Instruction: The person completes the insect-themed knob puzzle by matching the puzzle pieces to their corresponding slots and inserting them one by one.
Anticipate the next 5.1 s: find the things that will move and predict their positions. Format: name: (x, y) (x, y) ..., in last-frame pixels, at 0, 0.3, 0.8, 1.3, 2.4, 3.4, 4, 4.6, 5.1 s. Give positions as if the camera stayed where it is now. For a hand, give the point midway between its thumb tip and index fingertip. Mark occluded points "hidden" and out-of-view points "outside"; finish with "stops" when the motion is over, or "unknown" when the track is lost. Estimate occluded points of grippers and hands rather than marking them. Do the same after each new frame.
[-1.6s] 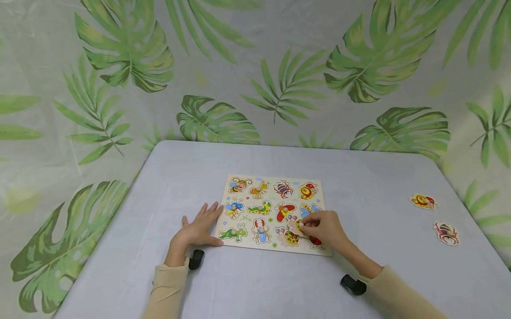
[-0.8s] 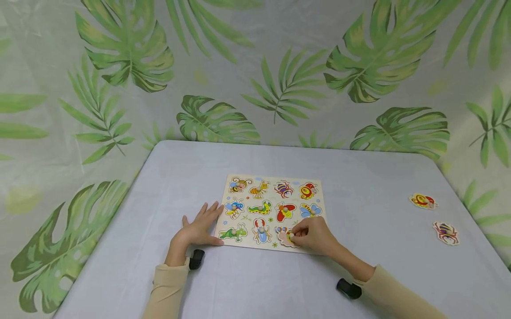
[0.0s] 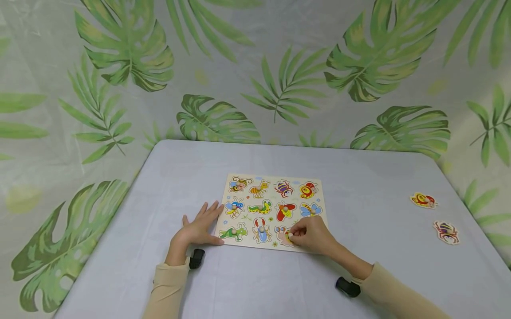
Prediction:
right hand: (293, 236) (293, 236) (295, 234) (308, 222) (362, 199) (401, 193) (422, 196) unknown

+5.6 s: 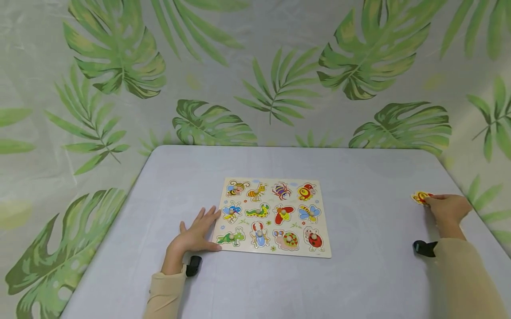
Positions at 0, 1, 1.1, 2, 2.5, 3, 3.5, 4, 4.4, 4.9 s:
red and yellow bug puzzle piece: (422, 198) (405, 195) (402, 195) (378, 190) (362, 191) (350, 190) (338, 189) (327, 190) (319, 192) (310, 192)
right hand: (429, 203) (412, 194) (409, 193) (385, 189) (369, 189) (357, 189) (345, 187) (334, 187) (326, 189) (315, 190)

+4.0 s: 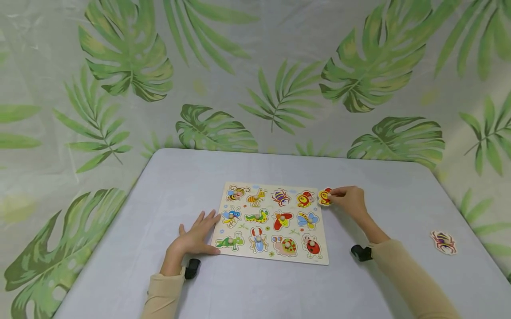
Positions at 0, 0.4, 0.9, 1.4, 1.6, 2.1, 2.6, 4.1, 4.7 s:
red and yellow bug puzzle piece: (326, 197) (318, 198) (309, 198) stops
right hand: (332, 195) (324, 196) (314, 197) (310, 197) (309, 198) (310, 198) (320, 198) (376, 204) (399, 211)

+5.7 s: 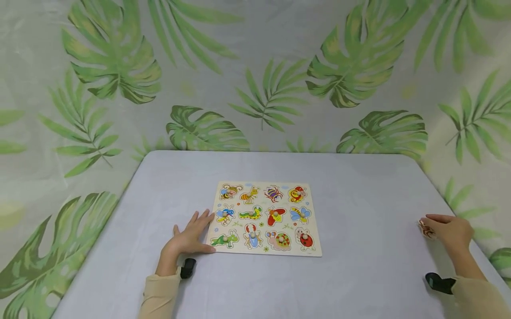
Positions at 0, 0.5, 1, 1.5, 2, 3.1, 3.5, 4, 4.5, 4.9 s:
striped spider puzzle piece: (428, 229) (429, 229) (428, 229) (428, 228) (423, 227) (399, 216) (391, 212) (378, 207) (364, 202) (349, 200)

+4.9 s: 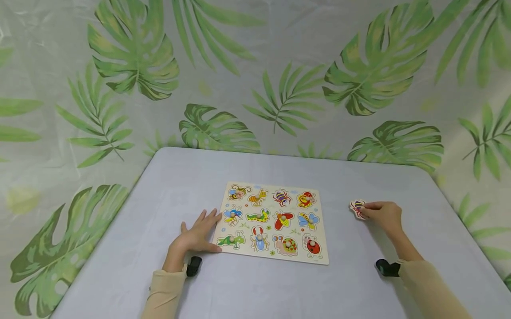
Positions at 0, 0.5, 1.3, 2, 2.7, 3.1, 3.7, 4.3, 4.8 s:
striped spider puzzle piece: (359, 209) (345, 205) (327, 200) (311, 199) (298, 198) (288, 198) (282, 196) stops
right hand: (365, 208) (352, 203) (333, 199) (317, 198) (301, 197) (293, 197) (289, 196) stops

